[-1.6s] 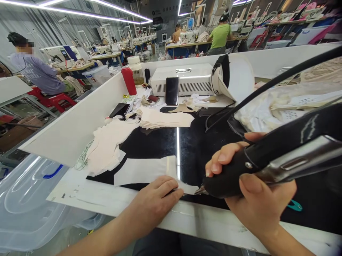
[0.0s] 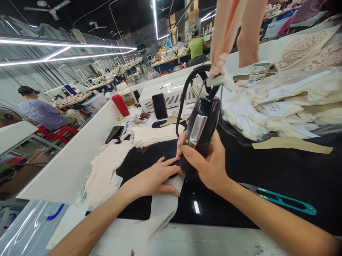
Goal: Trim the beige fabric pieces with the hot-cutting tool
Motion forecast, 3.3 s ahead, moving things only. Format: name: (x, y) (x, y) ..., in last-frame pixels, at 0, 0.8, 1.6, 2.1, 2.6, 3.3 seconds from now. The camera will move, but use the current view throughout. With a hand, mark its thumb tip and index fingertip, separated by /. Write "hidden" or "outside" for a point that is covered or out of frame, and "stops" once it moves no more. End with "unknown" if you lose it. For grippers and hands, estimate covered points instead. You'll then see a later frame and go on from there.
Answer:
black hot-cutting tool: (199, 134) (199, 140) (202, 143) (201, 139) (203, 148) (200, 157)
pale beige fabric piece: (165, 201) (165, 204) (167, 204) (166, 192) (169, 194) (171, 198)
left hand: (180, 197)/(184, 179) (179, 197)/(185, 177) (176, 192)/(175, 180) (159, 192)/(172, 193) (166, 175)/(175, 173) (165, 181)/(174, 177)
right hand: (175, 145)/(187, 137) (173, 154)/(182, 145) (175, 160)/(186, 146) (170, 157)/(183, 137) (175, 165)/(187, 144) (184, 162)/(194, 141)

